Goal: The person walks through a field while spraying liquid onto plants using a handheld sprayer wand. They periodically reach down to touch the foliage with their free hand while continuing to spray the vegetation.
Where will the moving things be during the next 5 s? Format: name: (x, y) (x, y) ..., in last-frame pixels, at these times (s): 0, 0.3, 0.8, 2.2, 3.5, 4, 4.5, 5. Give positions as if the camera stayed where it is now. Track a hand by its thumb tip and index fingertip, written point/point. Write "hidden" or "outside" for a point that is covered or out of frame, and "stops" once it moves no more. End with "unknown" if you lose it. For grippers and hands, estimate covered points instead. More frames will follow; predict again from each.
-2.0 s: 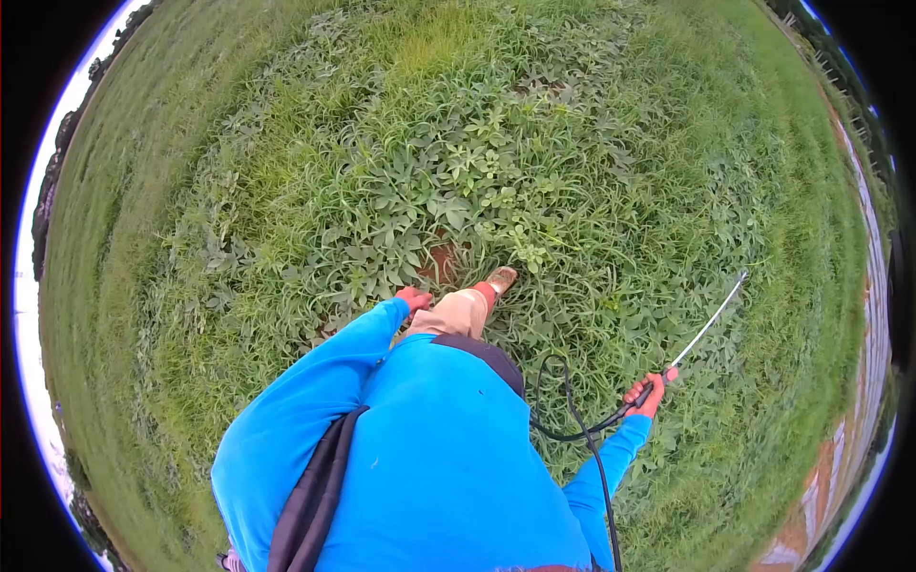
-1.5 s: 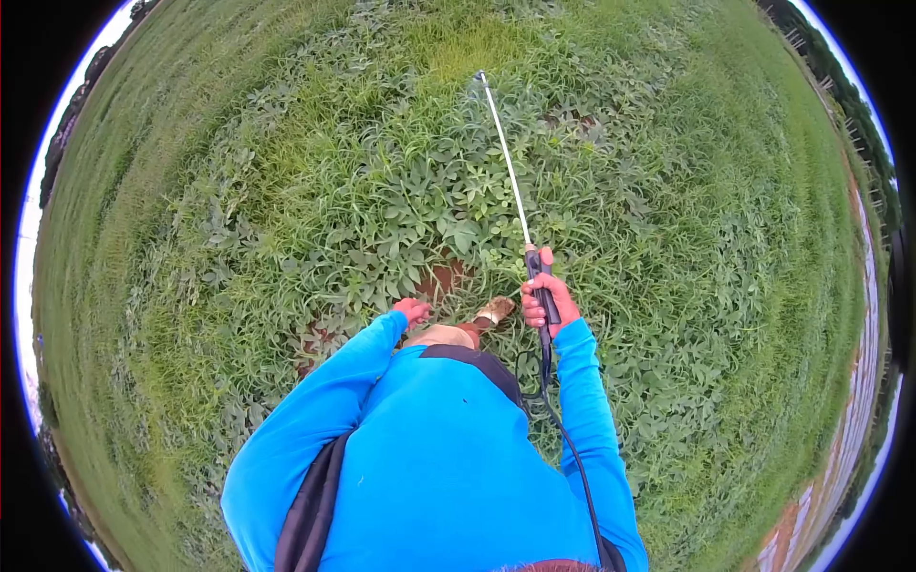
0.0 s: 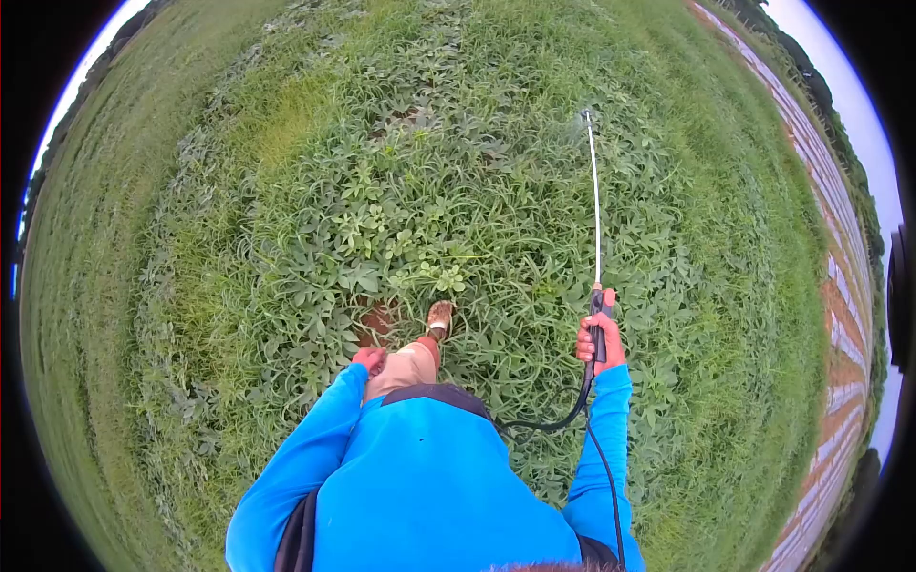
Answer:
sprayer wand with black handle and metal lance: (597, 252) (689, 269) (692, 195) (491, 44) (577, 47) (503, 9) outside outside
left hand: (384, 347)/(385, 357) (390, 339)/(390, 350) (418, 240)/(420, 253) (407, 207)/(411, 220) (434, 119)/(428, 128) (443, 103)/(443, 113) (457, 63)/(458, 73) (478, 57)/(479, 64)
right hand: (591, 319)/(590, 327) (667, 306)/(661, 315) (675, 226)/(671, 233) (510, 73)/(513, 79) (581, 67)/(579, 70) (533, 27)/(531, 30) outside (560, 1)/(560, 4)

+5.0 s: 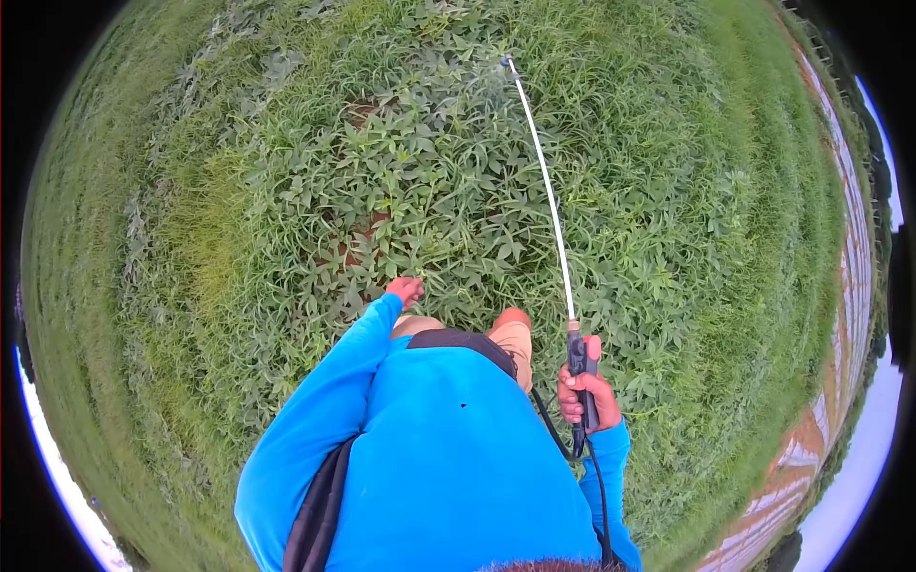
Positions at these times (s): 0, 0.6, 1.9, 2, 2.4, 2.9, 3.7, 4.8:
sprayer wand with black handle and metal lance: (563, 263) (731, 321) (490, 25) (472, 17) (545, 25) (701, 108) (741, 129) outside
left hand: (420, 279)/(420, 292) (417, 261)/(417, 275) (404, 214)/(407, 230) (403, 211)/(407, 225) (436, 179)/(437, 195) (463, 131)/(462, 147) (485, 124)/(481, 133) (534, 33)/(535, 44)
right hand: (571, 382)/(569, 381) (701, 352)/(692, 358) (534, 77)/(529, 82) (518, 70)/(514, 77) (559, 72)/(561, 79) (688, 141)/(685, 146) (722, 149)/(718, 153) outside

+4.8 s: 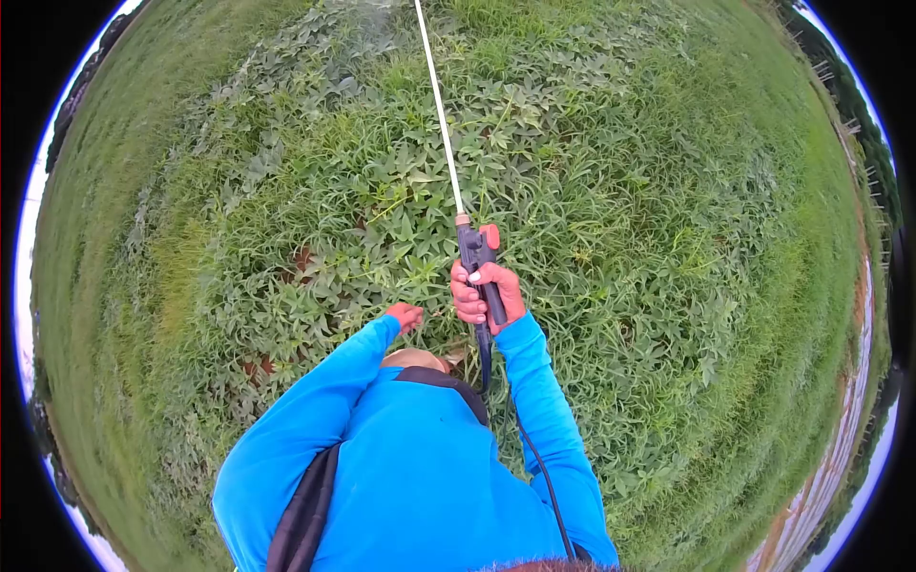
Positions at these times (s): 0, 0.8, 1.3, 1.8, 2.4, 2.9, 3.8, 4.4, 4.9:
sprayer wand with black handle and metal lance: (454, 179) (684, 339) (747, 400) (763, 282) (710, 127) (728, 82) (817, 212) (795, 163) (763, 86)
left hand: (422, 308)/(420, 321) (453, 304)/(447, 316) (475, 277)/(471, 288) (584, 172)/(578, 185) (541, 192)/(528, 197) (613, 151)/(608, 160) (637, 143)/(635, 151) (667, 115)/(663, 122) (687, 92)/(684, 98)
right hand: (477, 276)/(470, 278) (641, 397)/(634, 400) (714, 399)/(706, 405) (741, 302)/(737, 304) (715, 178)/(713, 182) (740, 122)/(737, 124) (811, 223)/(808, 225) (795, 177)/(792, 177) (778, 113)/(774, 113)

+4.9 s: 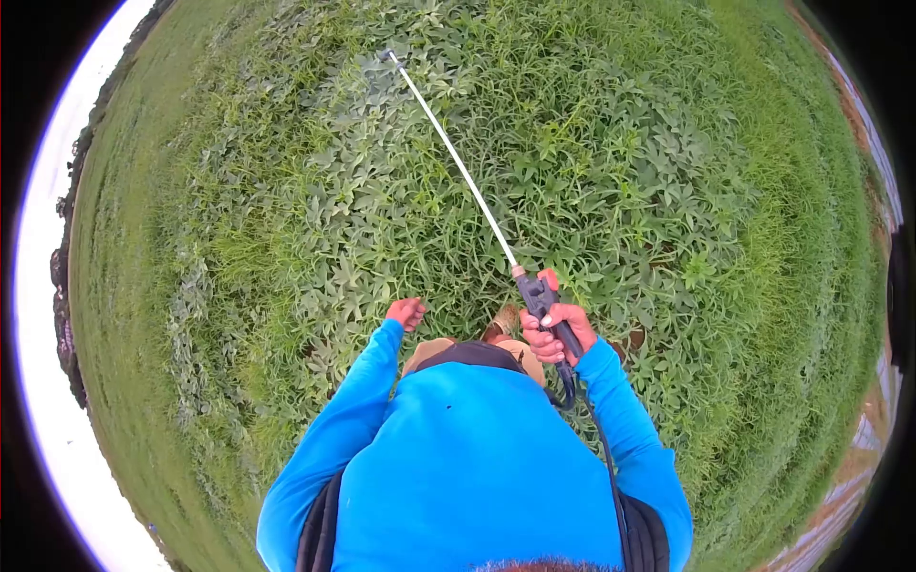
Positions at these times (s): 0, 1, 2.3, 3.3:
sprayer wand with black handle and metal lance: (497, 230) (669, 228) (503, 12) (618, 9)
left hand: (417, 297)/(420, 310) (434, 274)/(435, 286) (452, 164)/(455, 175) (452, 156)/(454, 168)
right hand: (551, 321)/(542, 325) (656, 316)/(652, 325) (551, 39)/(542, 48) (643, 38)/(636, 46)

